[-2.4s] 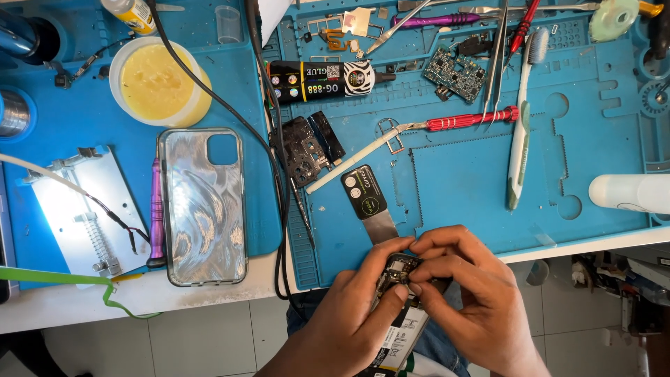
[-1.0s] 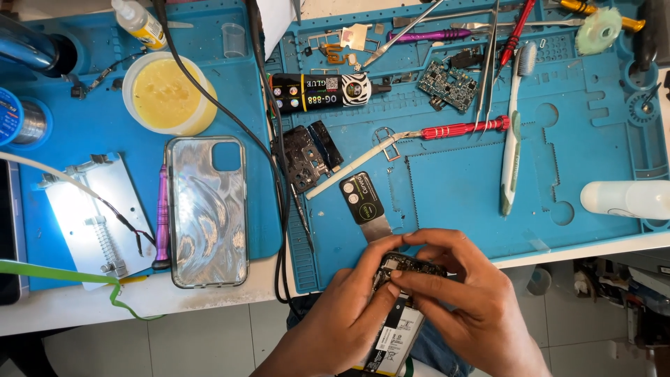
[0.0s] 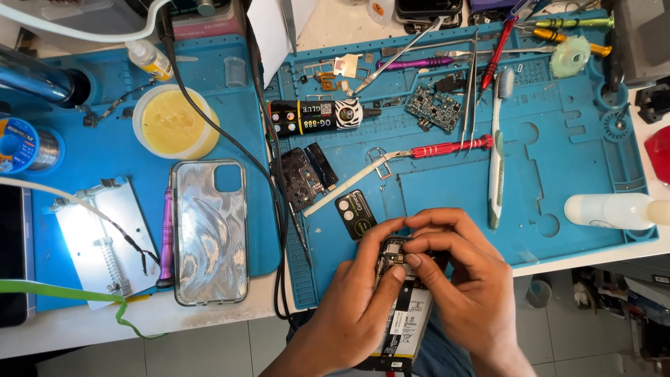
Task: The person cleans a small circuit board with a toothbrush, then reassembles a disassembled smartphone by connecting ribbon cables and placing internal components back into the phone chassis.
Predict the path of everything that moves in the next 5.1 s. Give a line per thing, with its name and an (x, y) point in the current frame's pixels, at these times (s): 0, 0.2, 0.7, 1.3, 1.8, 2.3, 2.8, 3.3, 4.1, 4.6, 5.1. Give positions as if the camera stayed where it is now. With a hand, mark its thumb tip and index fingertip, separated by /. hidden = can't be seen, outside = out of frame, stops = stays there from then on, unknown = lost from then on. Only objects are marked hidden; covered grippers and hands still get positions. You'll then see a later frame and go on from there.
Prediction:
left hand: (401, 265)/(407, 222) (401, 264)/(408, 221) (398, 260)/(410, 224) (392, 249)/(410, 227) (395, 250)/(410, 240) (400, 254)/(411, 240) (397, 254)/(411, 239) (399, 255)/(411, 245) (397, 259)/(407, 252) (397, 256)/(408, 251) (410, 269)/(404, 239)
right hand: (412, 251)/(405, 249) (410, 250)/(406, 243) (407, 249)/(407, 244) (410, 250)/(408, 247) (411, 262)/(407, 247) (409, 259)/(408, 247) (413, 259)/(415, 250) (411, 253)/(414, 254) (412, 259)/(446, 255) (410, 255)/(427, 237) (424, 247)/(430, 225)

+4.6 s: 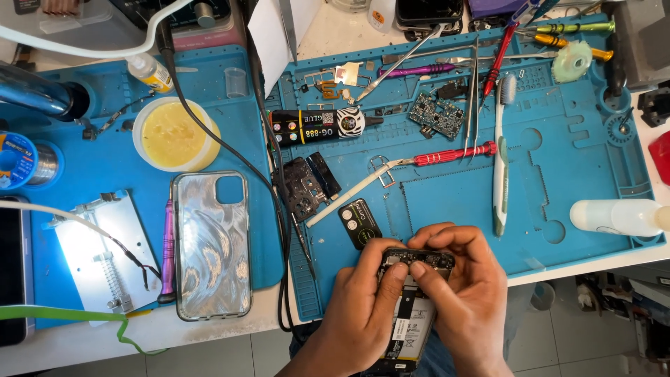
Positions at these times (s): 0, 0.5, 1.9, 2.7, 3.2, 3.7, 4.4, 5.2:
opened smartphone with exposed battery: (406, 312) (403, 308) (349, 340) (331, 326) (333, 325) (336, 327) (366, 332) (374, 333)
black plastic motherboard cover: (307, 183) (307, 183) (307, 183) (449, 178) (437, 181) stops
small camera module with flex connector: hidden hidden hidden (324, 175) (322, 176) (337, 258) (353, 270) (379, 286)
left hand: (403, 265)/(413, 259) (416, 279)/(409, 248) (358, 365)/(347, 296) (328, 365)/(330, 275) (308, 353)/(340, 268) (318, 363)/(340, 267) (356, 364)/(367, 270) (362, 370)/(372, 272)
right hand: (415, 264)/(432, 246) (431, 256)/(436, 233) (364, 206)/(371, 183) (479, 179)/(485, 149) (338, 170)/(319, 163) (354, 263)/(346, 261) (365, 268)/(354, 251) (381, 278)/(377, 247)

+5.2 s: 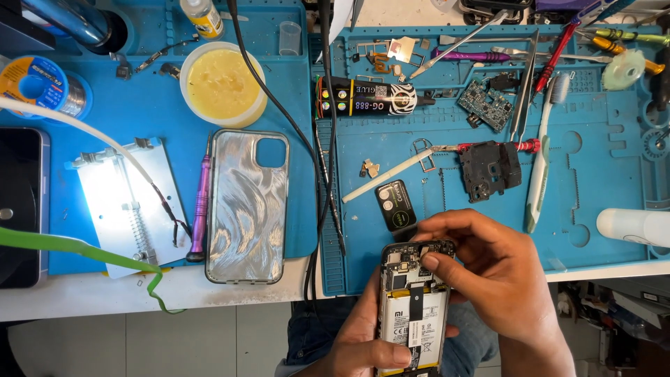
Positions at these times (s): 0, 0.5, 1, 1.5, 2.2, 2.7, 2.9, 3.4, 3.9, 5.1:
opened smartphone with exposed battery: (415, 312) (413, 312) (414, 312) (413, 318) (415, 322) (413, 320) (403, 317) (393, 316) stops
left hand: (406, 346)/(409, 253) (407, 346)/(410, 253) (411, 350)/(413, 255) (412, 341)/(423, 261) (415, 339)/(421, 263) (412, 337)/(418, 261) (400, 329)/(411, 263) (385, 324)/(397, 264) (383, 326)/(402, 262) (381, 320)/(408, 265)
right hand: (425, 259)/(423, 228) (423, 260)/(420, 232) (424, 260)/(424, 232) (431, 269)/(438, 237) (438, 273)/(439, 238) (437, 255)/(444, 231) (443, 214)/(442, 200) (373, 161)/(364, 153) (406, 153)/(401, 159) (379, 162)/(356, 162)

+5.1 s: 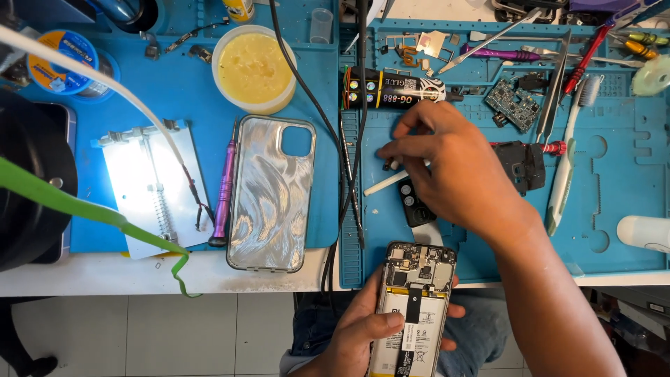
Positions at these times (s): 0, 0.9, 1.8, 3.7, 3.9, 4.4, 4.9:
opened smartphone with exposed battery: (411, 313) (414, 313) (444, 297) hidden (436, 290) (438, 295) (446, 300)
small camera module with copper ribbon: (390, 163) (393, 170) (433, 275) (423, 273) (424, 275) (431, 283) (445, 293)
left hand: (399, 314)/(425, 260) (399, 309)/(426, 256) (408, 292)/(437, 243) unknown
right hand: (403, 155)/(379, 154) (402, 164)/(394, 161) (438, 278)/(465, 262) (430, 274)/(464, 276) (433, 274)/(466, 283) (444, 277)/(464, 294) (457, 288)/(473, 305)

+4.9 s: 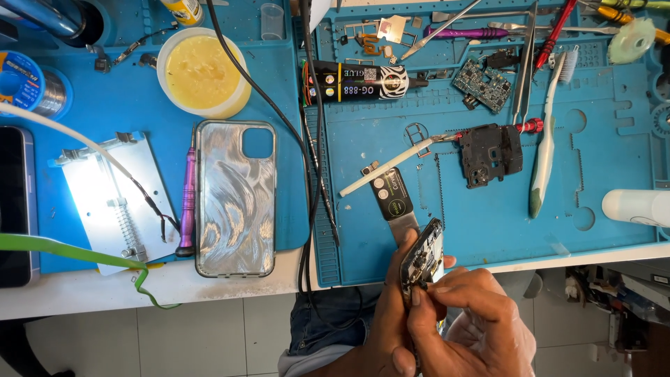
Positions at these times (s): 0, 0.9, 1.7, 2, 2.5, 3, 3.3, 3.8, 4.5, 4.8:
small camera module with copper ribbon: (419, 284) (407, 269) hidden hidden hidden hidden hidden hidden hidden hidden
left hand: (411, 298)/(411, 242) (400, 285)/(419, 247) (394, 263)/(414, 230) (388, 256)/(417, 238) (400, 255)/(418, 229) (408, 255)/(423, 228) (421, 305)/(435, 238) (412, 313)/(427, 235) (397, 263)/(418, 236) (393, 264)/(412, 235)
right hand: (426, 279)/(439, 295) (413, 275)/(445, 256) (448, 306)/(469, 259) (450, 296)/(460, 247) (449, 293)/(457, 244) (449, 290)/(455, 244) (474, 279)/(466, 233) (473, 277)/(464, 232) (462, 285)/(460, 234) (462, 282)/(456, 230)

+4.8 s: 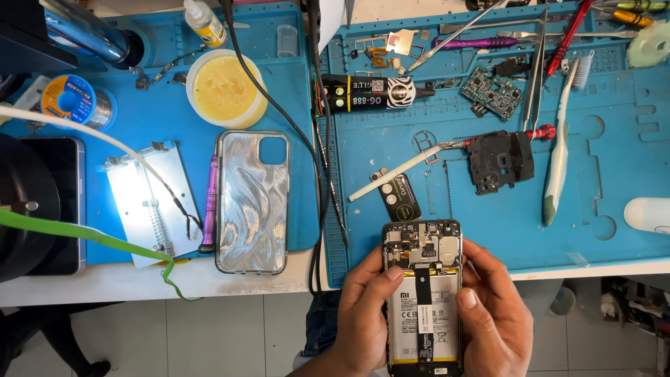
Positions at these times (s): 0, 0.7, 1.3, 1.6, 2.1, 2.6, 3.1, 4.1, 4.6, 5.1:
opened smartphone with exposed battery: (423, 296) (373, 270) (384, 277) (412, 281) (464, 258) (446, 255) (454, 285) (453, 280) (457, 285) (462, 289)
left hand: (399, 271)/(419, 243) (403, 282)/(377, 194) (403, 273)/(393, 204) (434, 283)/(417, 198) (519, 255)/(561, 220) (474, 268)/(466, 177) (482, 294)/(482, 204) (479, 289)/(477, 208) (485, 291)/(476, 220) (491, 294)/(481, 214)
right hand: (466, 290)/(463, 239) (489, 314)/(475, 267) (498, 180)/(531, 153) (515, 271)/(501, 221) (631, 247)/(539, 205) (531, 271)/(555, 221) (507, 235)/(512, 238) (503, 237)/(511, 247) (530, 264)/(534, 272) (522, 261)/(528, 233)

